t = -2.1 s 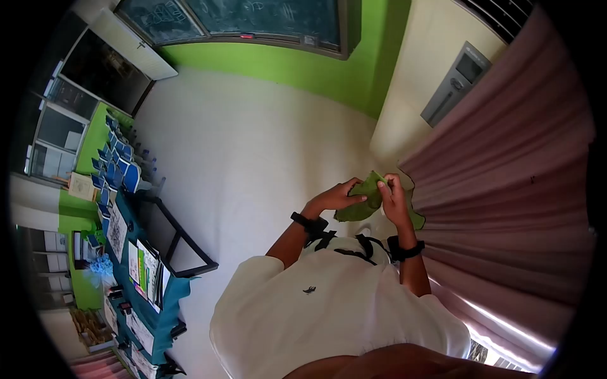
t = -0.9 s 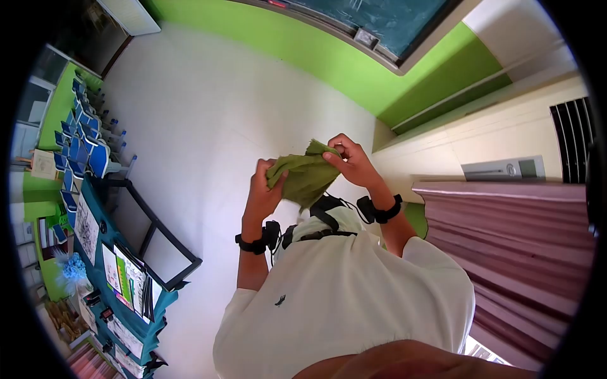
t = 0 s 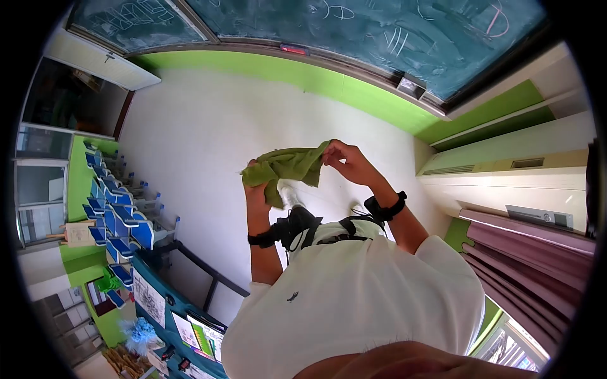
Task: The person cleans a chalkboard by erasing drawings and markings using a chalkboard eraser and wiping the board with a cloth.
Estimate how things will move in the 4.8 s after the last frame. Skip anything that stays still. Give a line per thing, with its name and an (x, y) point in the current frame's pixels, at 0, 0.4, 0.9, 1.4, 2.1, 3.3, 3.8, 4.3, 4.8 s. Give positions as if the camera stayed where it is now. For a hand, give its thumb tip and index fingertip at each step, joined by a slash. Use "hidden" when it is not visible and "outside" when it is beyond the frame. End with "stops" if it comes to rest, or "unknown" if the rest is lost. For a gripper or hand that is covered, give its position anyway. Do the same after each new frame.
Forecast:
green cloth: (286, 167) (214, 121) (263, 67) (285, 75) (231, 31) (154, 24) (158, 33) (168, 28) (169, 29)
red and blue chalkboard eraser: (294, 49) (294, 49) (294, 49) (296, 50) outside outside outside outside (210, 1)
left hand: (266, 170)/(265, 170) (230, 133)/(228, 124) (268, 60)/(265, 54) (286, 58)/(285, 55) (219, 20)/(216, 23) (162, 11)/outside (167, 18)/(165, 3) (173, 15)/(173, 2) (173, 15)/(172, 4)
right hand: (327, 158)/(326, 157) (305, 94)/(310, 98) (297, 57)/(312, 60) (300, 48)/(313, 55) outside outside outside outside (220, 6)/(206, 2)

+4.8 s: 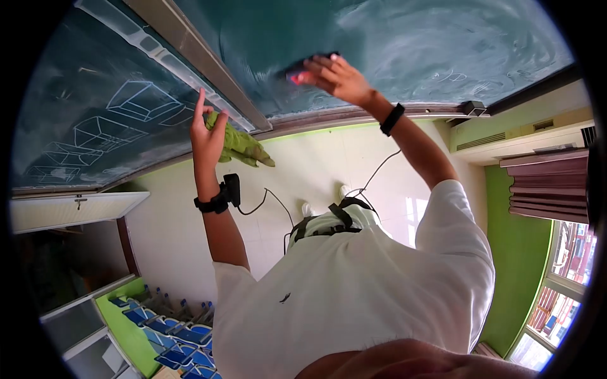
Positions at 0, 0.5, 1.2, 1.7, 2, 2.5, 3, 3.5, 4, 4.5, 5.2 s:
green cloth: (237, 142) (249, 130) (238, 177) (261, 140) (260, 147) (250, 155) (263, 167) (276, 144) (259, 115) (258, 135) (259, 141)
red and blue chalkboard eraser: (308, 71) (313, 72) (320, 73) (248, 48) (281, 109) (274, 99) (264, 85) hidden hidden hidden hidden
left hand: (225, 111)/(206, 88) (231, 100)/(205, 85) (224, 151)/(200, 133) (249, 117)/(242, 102) (251, 127)/(243, 112) (241, 132)/(235, 119) (249, 137)/(244, 126) (256, 118)/(248, 110) (230, 88)/(194, 78) (225, 104)/(189, 97) (236, 112)/(218, 99)

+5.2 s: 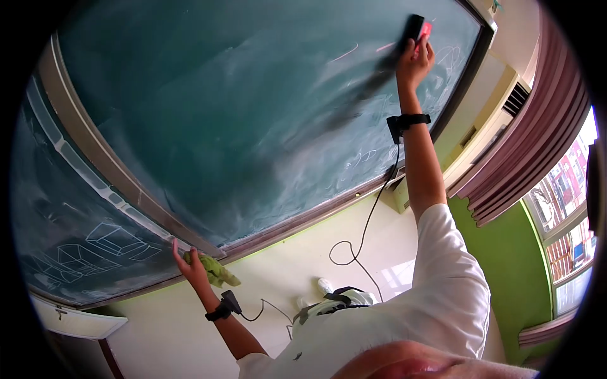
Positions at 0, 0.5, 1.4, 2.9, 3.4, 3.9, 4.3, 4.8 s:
green cloth: (216, 270) (253, 240) (318, 237) (413, 143) (449, 84) (446, 106) (444, 123) (461, 88)
red and blue chalkboard eraser: (417, 34) (259, 106) (387, 8) (411, 113) (454, 45) (411, 115) (436, 84) (465, 53)
left hand: (192, 248)/(175, 238) (225, 224)/(218, 218) (307, 237)/(306, 237) (405, 126)/(410, 116) (446, 51)/(451, 40) (411, 135)/(411, 116) (432, 102)/(435, 83) (462, 59)/(464, 50)
right hand: (408, 41)/(423, 35) (282, 116)/(265, 107) (388, 29)/(393, 17) (418, 121)/(414, 115) (460, 52)/(458, 44) (421, 124)/(417, 118) (444, 93)/(444, 85) (466, 60)/(466, 53)

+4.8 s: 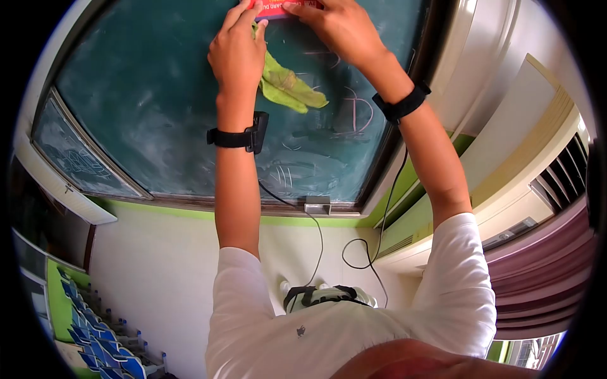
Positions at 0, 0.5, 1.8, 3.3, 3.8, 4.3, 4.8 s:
green cloth: (285, 85) (290, 168) (307, 82) (309, 202) (323, 146) (309, 199) (307, 180)
red and blue chalkboard eraser: (274, 8) (301, 113) hidden (340, 159) (336, 165) (332, 170) (355, 149)
left hand: (263, 23)/(262, 4) (291, 124)/(287, 117) (297, 21)/(299, 15) (319, 170)/(328, 165) (339, 102)/(341, 98) (316, 177)/(321, 175) (315, 169)/(314, 160)
right hand: (308, 20)/(292, 4) (329, 119)/(313, 107) (350, 9)/outside (358, 165)/(352, 151) (383, 107)/(380, 82) (349, 178)/(345, 166) (352, 161)/(362, 139)

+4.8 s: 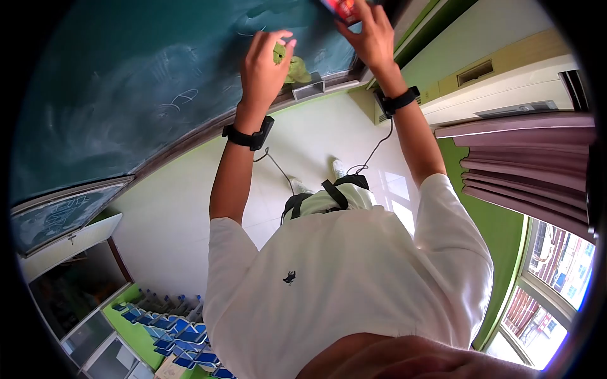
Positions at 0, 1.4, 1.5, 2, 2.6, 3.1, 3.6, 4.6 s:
green cloth: (292, 66) (224, 350) (232, 345) (240, 239) (257, 116) (239, 100) (242, 106) (243, 118)
red and blue chalkboard eraser: (345, 9) (283, 43) (280, 46) (265, 65) (252, 85) (222, 63) (237, 67) (246, 82)
left hand: (297, 47)/(292, 37) (245, 323)/(224, 329) (257, 316)/(237, 325) (266, 224)/(254, 233) (245, 82)/(255, 89) (209, 61)/(234, 67) (221, 65)/(237, 69) (234, 83)/(240, 90)
right hand: (344, 24)/outside (287, 19)/(265, 14) (300, 46)/(279, 45) outside (271, 87)/(256, 84) (254, 62)/(232, 64) (254, 63)/(256, 77) (257, 76)/(255, 89)

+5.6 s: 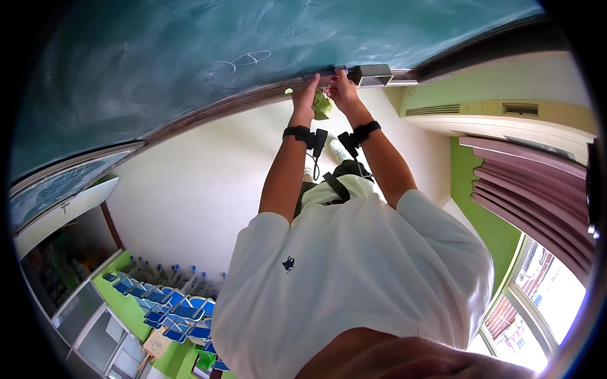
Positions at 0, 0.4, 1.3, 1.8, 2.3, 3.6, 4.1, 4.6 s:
green cloth: (322, 104) (306, 95) (278, 97) (289, 110) (300, 72) (228, 114) (240, 117) (177, 95)
red and blue chalkboard eraser: (324, 77) (310, 43) (286, 42) (296, 68) (312, 16) (231, 67) (247, 77) hidden
left hand: (316, 76)/(314, 82) (296, 49)/(303, 62) (269, 50)/(282, 59) (285, 73)/(296, 80) (283, 9)/(303, 29) (212, 72)/(233, 80) (231, 81)/(250, 87) (129, 34)/(185, 35)
right hand: (335, 68)/(330, 77) (338, 40)/(318, 54) (309, 32)/(300, 45) (308, 61)/(307, 71) (343, 1)/(324, 23) (239, 56)/(242, 73) (257, 67)/(261, 81) outside/(216, 10)

